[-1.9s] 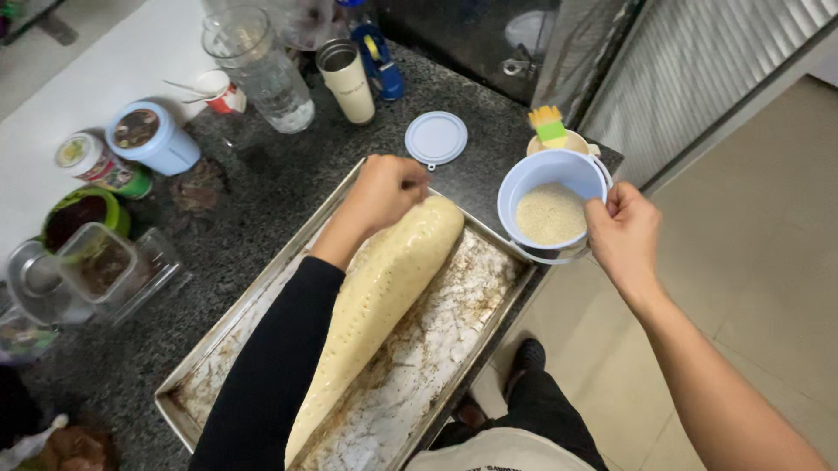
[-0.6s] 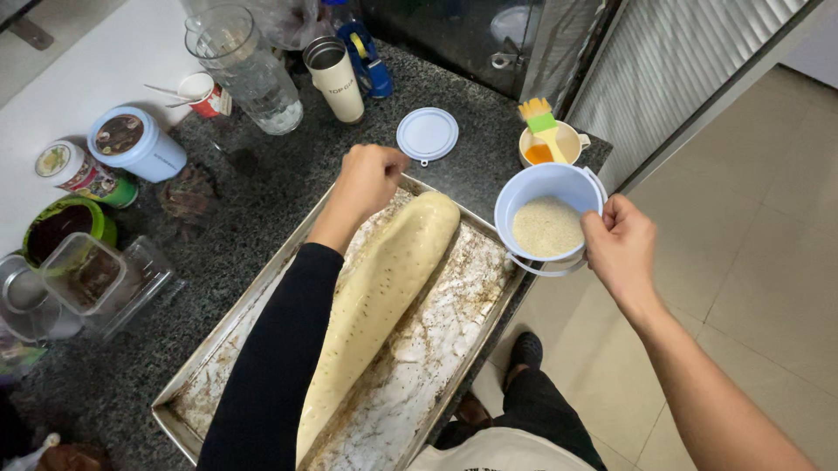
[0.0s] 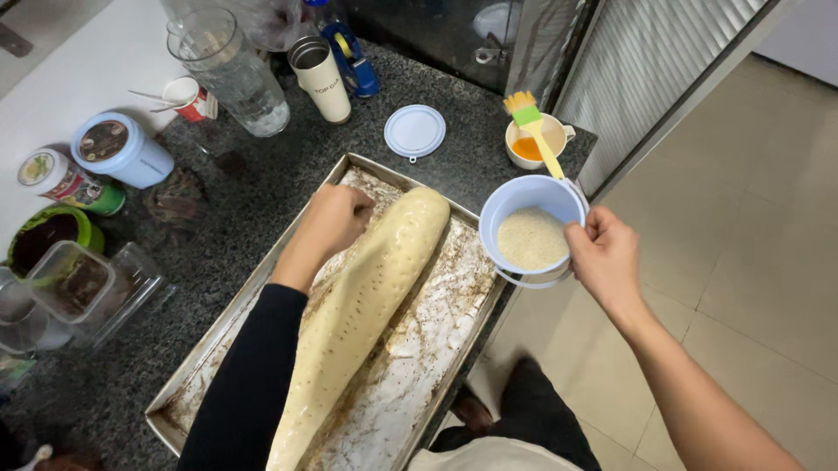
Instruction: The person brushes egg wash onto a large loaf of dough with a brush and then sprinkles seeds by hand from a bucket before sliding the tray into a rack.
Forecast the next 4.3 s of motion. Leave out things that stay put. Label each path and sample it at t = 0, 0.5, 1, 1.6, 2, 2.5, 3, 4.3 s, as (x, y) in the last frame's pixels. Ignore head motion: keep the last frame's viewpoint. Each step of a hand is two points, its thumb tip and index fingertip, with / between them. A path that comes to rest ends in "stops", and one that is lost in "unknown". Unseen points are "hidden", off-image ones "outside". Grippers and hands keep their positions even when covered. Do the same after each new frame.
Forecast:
light blue plastic bucket of seeds: (532, 226) (498, 254) (497, 278) (512, 270) (521, 279) (522, 276) (517, 277) (471, 279)
left hand: (362, 214)/(373, 206) (480, 275)/(476, 271) (475, 293)/(480, 286) (390, 177)/(400, 169) (378, 163)/(391, 156) (387, 180)/(399, 176) (398, 197)/(413, 189) (412, 242)/(422, 235)
right hand: (572, 226)/(579, 242) (528, 244)/(547, 256) (524, 266)/(540, 277) (553, 264)/(567, 280) (564, 275)/(576, 294) (563, 273)/(577, 294) (559, 274)/(574, 295) (510, 271)/(522, 284)

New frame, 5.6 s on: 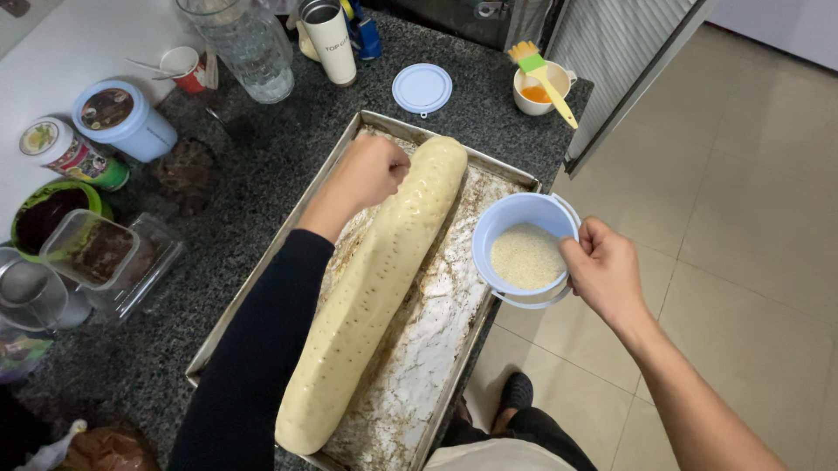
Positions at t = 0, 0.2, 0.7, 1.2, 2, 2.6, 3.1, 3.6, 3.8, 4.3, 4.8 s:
light blue plastic bucket of seeds: (525, 246) (527, 243) (493, 263) (439, 305) (422, 287) (427, 286) (424, 288) (410, 292) (411, 296) (372, 307) (356, 333)
left hand: (395, 169)/(404, 165) (388, 181)/(399, 173) (455, 277)/(466, 257) (429, 319)/(432, 317) (292, 183)/(302, 172) (272, 185)/(283, 176) (287, 199)/(306, 192) (300, 217)/(319, 207) (302, 225)/(315, 214) (359, 323)/(361, 307) (355, 349)/(358, 342)
right hand: (567, 240)/(581, 259) (567, 237)/(579, 255) (524, 250)/(539, 261) (466, 285)/(488, 294) (462, 284)/(473, 302) (467, 283)/(478, 301) (465, 284)/(475, 304) (452, 288)/(463, 306) (452, 290)/(466, 310) (403, 297)/(422, 310) (385, 320)/(407, 328)

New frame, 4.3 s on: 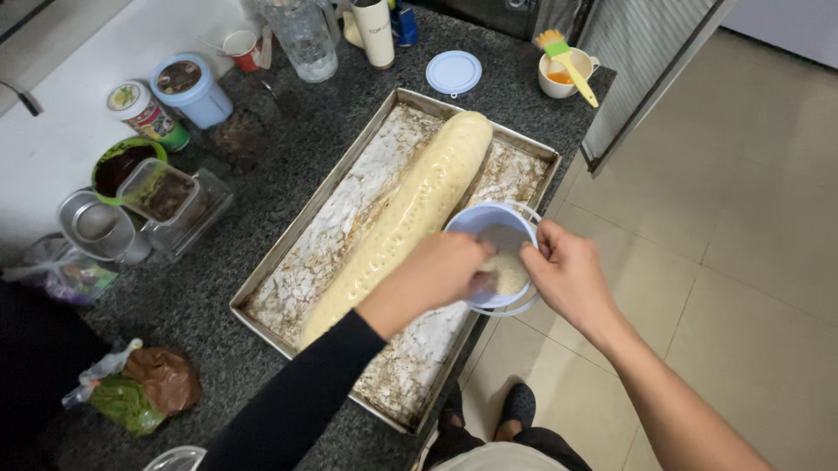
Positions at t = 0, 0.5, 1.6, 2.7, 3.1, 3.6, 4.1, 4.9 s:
light blue plastic bucket of seeds: (496, 255) (481, 278) (518, 258) (521, 261) (545, 271) (545, 309) (510, 301) (540, 281)
left hand: (480, 271)/(481, 257) (472, 297)/(472, 293) (373, 170)/(386, 160) (376, 208)/(397, 199) (510, 285)/(517, 263) (529, 329)/(526, 329) (454, 297)/(460, 290) (401, 217)/(415, 206)
right hand: (529, 245)/(546, 258) (512, 265)/(531, 274) (562, 254)/(573, 269) (566, 257)/(577, 274) (582, 260)/(596, 269) (574, 289)/(596, 296) (551, 284)/(571, 295) (586, 274)/(603, 295)

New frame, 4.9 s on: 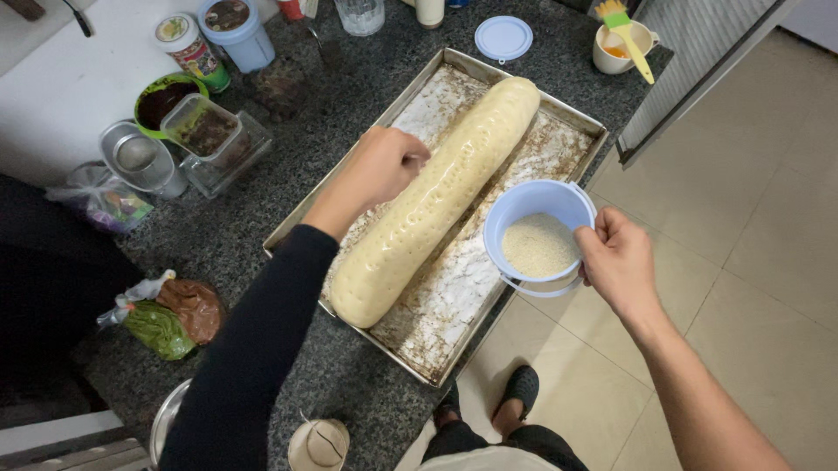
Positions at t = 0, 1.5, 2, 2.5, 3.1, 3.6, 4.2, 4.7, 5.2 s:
light blue plastic bucket of seeds: (538, 233) (547, 205) (473, 202) (495, 198) (545, 181) (546, 193) (549, 195) (549, 202) (498, 244)
left hand: (413, 163)/(427, 154) (442, 184)/(449, 171) (469, 240)/(456, 231) (477, 216)/(478, 213) (396, 170)/(402, 162) (398, 146)/(410, 139) (418, 174)/(435, 170) (411, 194)/(428, 182) (491, 268)/(490, 256)
right hand: (582, 228)/(595, 248) (586, 190)/(606, 204) (507, 183)/(527, 190) (522, 169)/(542, 181) (586, 171)/(596, 182) (588, 188)/(601, 201) (592, 189)/(605, 203) (592, 198)/(604, 212) (532, 233)/(550, 241)

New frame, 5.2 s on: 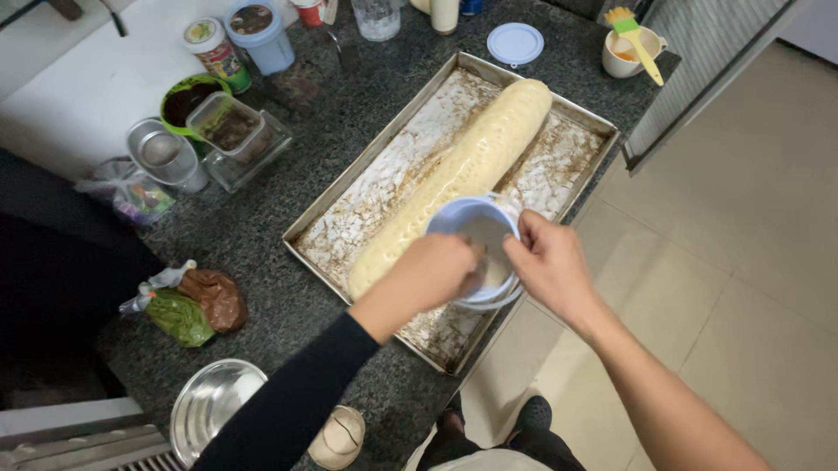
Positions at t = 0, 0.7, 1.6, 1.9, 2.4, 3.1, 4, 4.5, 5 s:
light blue plastic bucket of seeds: (479, 249) (454, 259) (491, 242) (492, 241) (452, 263) (458, 256) (465, 242) stops
left hand: (472, 271)/(472, 260) (389, 251)/(400, 245) (360, 236)/(373, 231) (362, 224)/(377, 218) (437, 285)/(432, 275) (368, 256)/(377, 249) (315, 248)/(331, 238) (330, 263)/(342, 254) (334, 233)/(351, 227)
right hand: (511, 239)/(528, 248) (491, 245)/(505, 256) (528, 236)/(538, 253) (532, 238)/(543, 255) (482, 249)/(501, 261) (495, 240)/(509, 252) (506, 233)/(516, 252) stops

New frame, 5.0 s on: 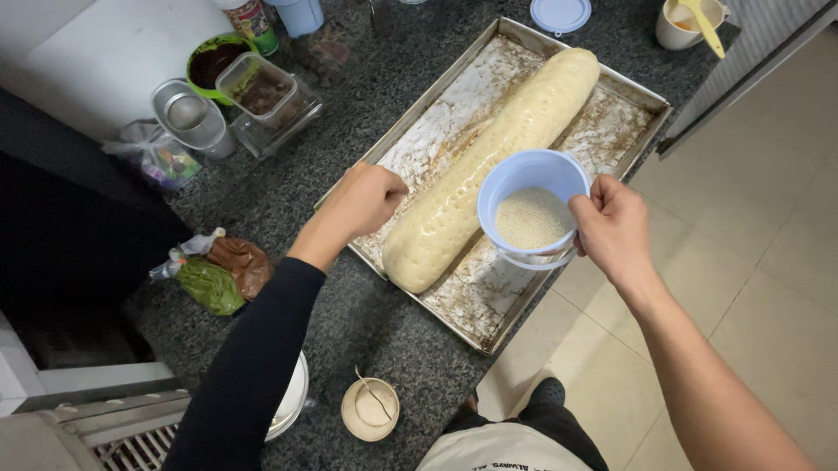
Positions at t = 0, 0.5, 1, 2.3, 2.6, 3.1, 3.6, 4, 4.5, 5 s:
light blue plastic bucket of seeds: (532, 205) (526, 217) (516, 246) (551, 176) (562, 160) (580, 131) (572, 148) (577, 131) (584, 94) (619, 62)
left hand: (390, 198)/(406, 191) (410, 219)/(433, 203) (501, 265)/(495, 269) (409, 169)/(425, 160) (427, 140)/(436, 135) (464, 104)/(477, 95) (562, 174)/(555, 180) (539, 100)/(542, 99) (459, 47)/(465, 41) (484, 21)/(491, 18)
right hand: (575, 197)/(589, 216) (568, 206)/(580, 221) (547, 230)/(569, 240) (594, 173)/(603, 189) (605, 154)/(618, 171) (620, 121)/(633, 137) (602, 132)/(626, 136) (615, 111)/(632, 120) (627, 82)/(640, 98) (663, 49)/(677, 63)

